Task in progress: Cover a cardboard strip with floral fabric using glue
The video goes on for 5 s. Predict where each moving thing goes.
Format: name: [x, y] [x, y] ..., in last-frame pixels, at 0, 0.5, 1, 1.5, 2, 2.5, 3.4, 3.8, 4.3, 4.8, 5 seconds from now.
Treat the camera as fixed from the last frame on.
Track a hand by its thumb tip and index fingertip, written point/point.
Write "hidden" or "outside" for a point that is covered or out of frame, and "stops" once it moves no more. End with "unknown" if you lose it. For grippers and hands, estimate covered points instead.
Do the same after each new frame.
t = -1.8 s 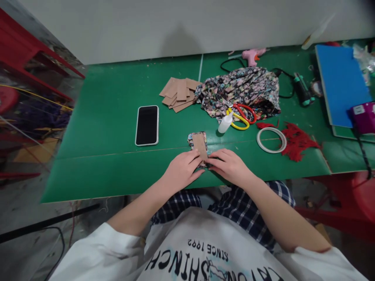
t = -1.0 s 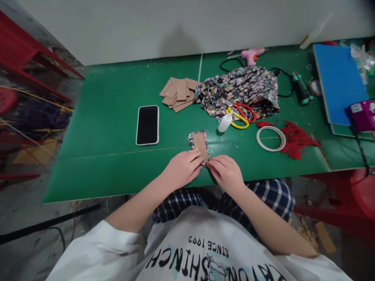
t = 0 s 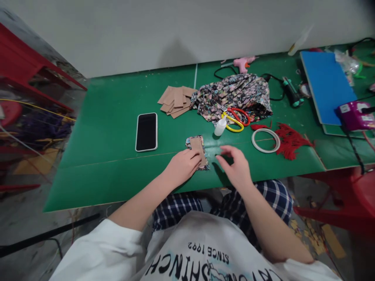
small white glue bottle: [220, 127] [220, 127] [221, 126] [224, 125] [214, 131] [212, 151] [212, 155] [212, 150] [212, 148] [212, 143] [211, 141]
left hand: [201, 162]/[200, 162] [201, 160]/[203, 151] [202, 162]/[201, 150] [202, 163]/[201, 150] [201, 163]/[198, 150] [201, 163]/[197, 152] [202, 165]/[197, 154] [202, 165]/[197, 153] [202, 164]/[198, 153] [203, 165]/[201, 150] [203, 165]/[203, 148]
right hand: [218, 156]/[220, 148] [224, 144]/[227, 142] [215, 132]/[220, 121] [223, 128]/[225, 118] [208, 131]/[211, 132] [203, 159]/[207, 155] [204, 161]/[206, 157] [204, 154]/[208, 153] [204, 151]/[208, 151] [204, 145]/[206, 146] [203, 144]/[205, 144]

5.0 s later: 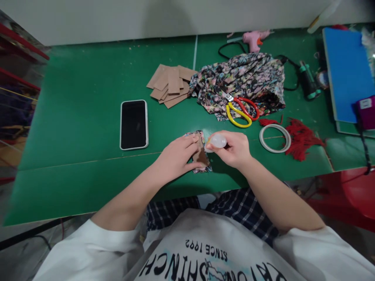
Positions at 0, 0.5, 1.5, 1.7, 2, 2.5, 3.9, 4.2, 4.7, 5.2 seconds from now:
small white glue bottle: [216, 142] [218, 134] [231, 116] [224, 117] [226, 118] [234, 121] [216, 122] [217, 122] [215, 125] [214, 122]
left hand: [205, 168]/[204, 147] [204, 168]/[200, 152] [201, 167]/[197, 153] stops
right hand: [207, 146]/[209, 144] [209, 135]/[211, 134] [233, 103]/[223, 104] [232, 103]/[218, 104] [218, 120]/[225, 109] [233, 106]/[225, 120] [203, 120]/[209, 127] [206, 119]/[211, 126] [201, 123]/[209, 130] [201, 120]/[208, 126]

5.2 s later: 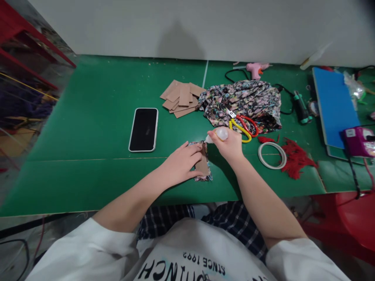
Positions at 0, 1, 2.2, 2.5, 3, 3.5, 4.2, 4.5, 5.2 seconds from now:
small white glue bottle: [219, 135] [220, 136] [222, 164] [219, 162] [220, 157] [213, 139] [232, 141] [217, 143] [222, 149]
right hand: [207, 132]/[212, 137] [209, 133]/[214, 139] [209, 161]/[213, 165] [207, 160]/[212, 164] [207, 154]/[213, 158] [202, 135]/[212, 144] [224, 134]/[224, 132] [220, 134]/[212, 131] [215, 140]/[211, 137]

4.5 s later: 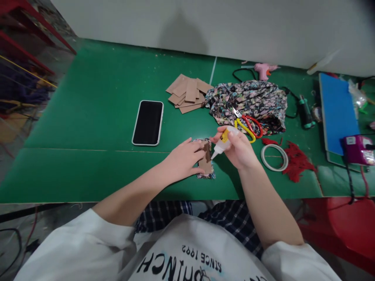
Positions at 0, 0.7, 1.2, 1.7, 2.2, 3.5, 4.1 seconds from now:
small white glue bottle: [224, 141] [230, 147] [226, 147] [223, 149] [223, 147] [219, 138] [217, 130]
right hand: [229, 132]/[220, 129] [223, 138]/[218, 135] [216, 143]/[219, 150] [212, 146]/[216, 149] [212, 145]/[216, 149] [209, 132]/[220, 144] [207, 125]/[218, 136]

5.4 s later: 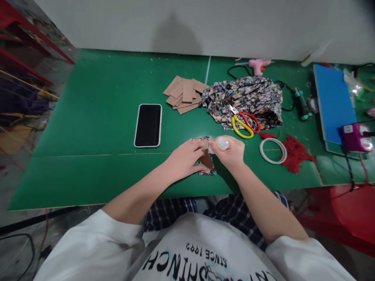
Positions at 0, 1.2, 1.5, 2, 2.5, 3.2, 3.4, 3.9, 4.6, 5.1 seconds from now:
small white glue bottle: [220, 144] [225, 164] [228, 166] [228, 164] [227, 164] [220, 131] [220, 128] stops
right hand: [209, 140]/[214, 145] [214, 160]/[218, 162] [215, 163]/[219, 164] [216, 160]/[221, 162] [216, 160]/[220, 162] [210, 126]/[217, 135] [209, 124]/[216, 133] [208, 123]/[215, 131] [214, 122]/[219, 133] [211, 123]/[218, 131]

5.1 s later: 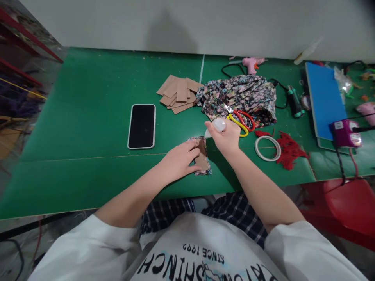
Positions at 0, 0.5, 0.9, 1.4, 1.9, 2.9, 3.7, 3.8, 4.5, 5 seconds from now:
small white glue bottle: [216, 126] [214, 125] [214, 125] [217, 132] [217, 141] [224, 157] [228, 169] [224, 170] [229, 168] [239, 176]
right hand: [205, 123]/[213, 131] [204, 122]/[212, 129] [204, 121]/[211, 128] [206, 128]/[213, 136] [208, 137]/[214, 144] [211, 154]/[216, 157] [214, 166]/[218, 166] [213, 167]/[218, 168] [214, 164]/[219, 166] [233, 171]/[231, 170]

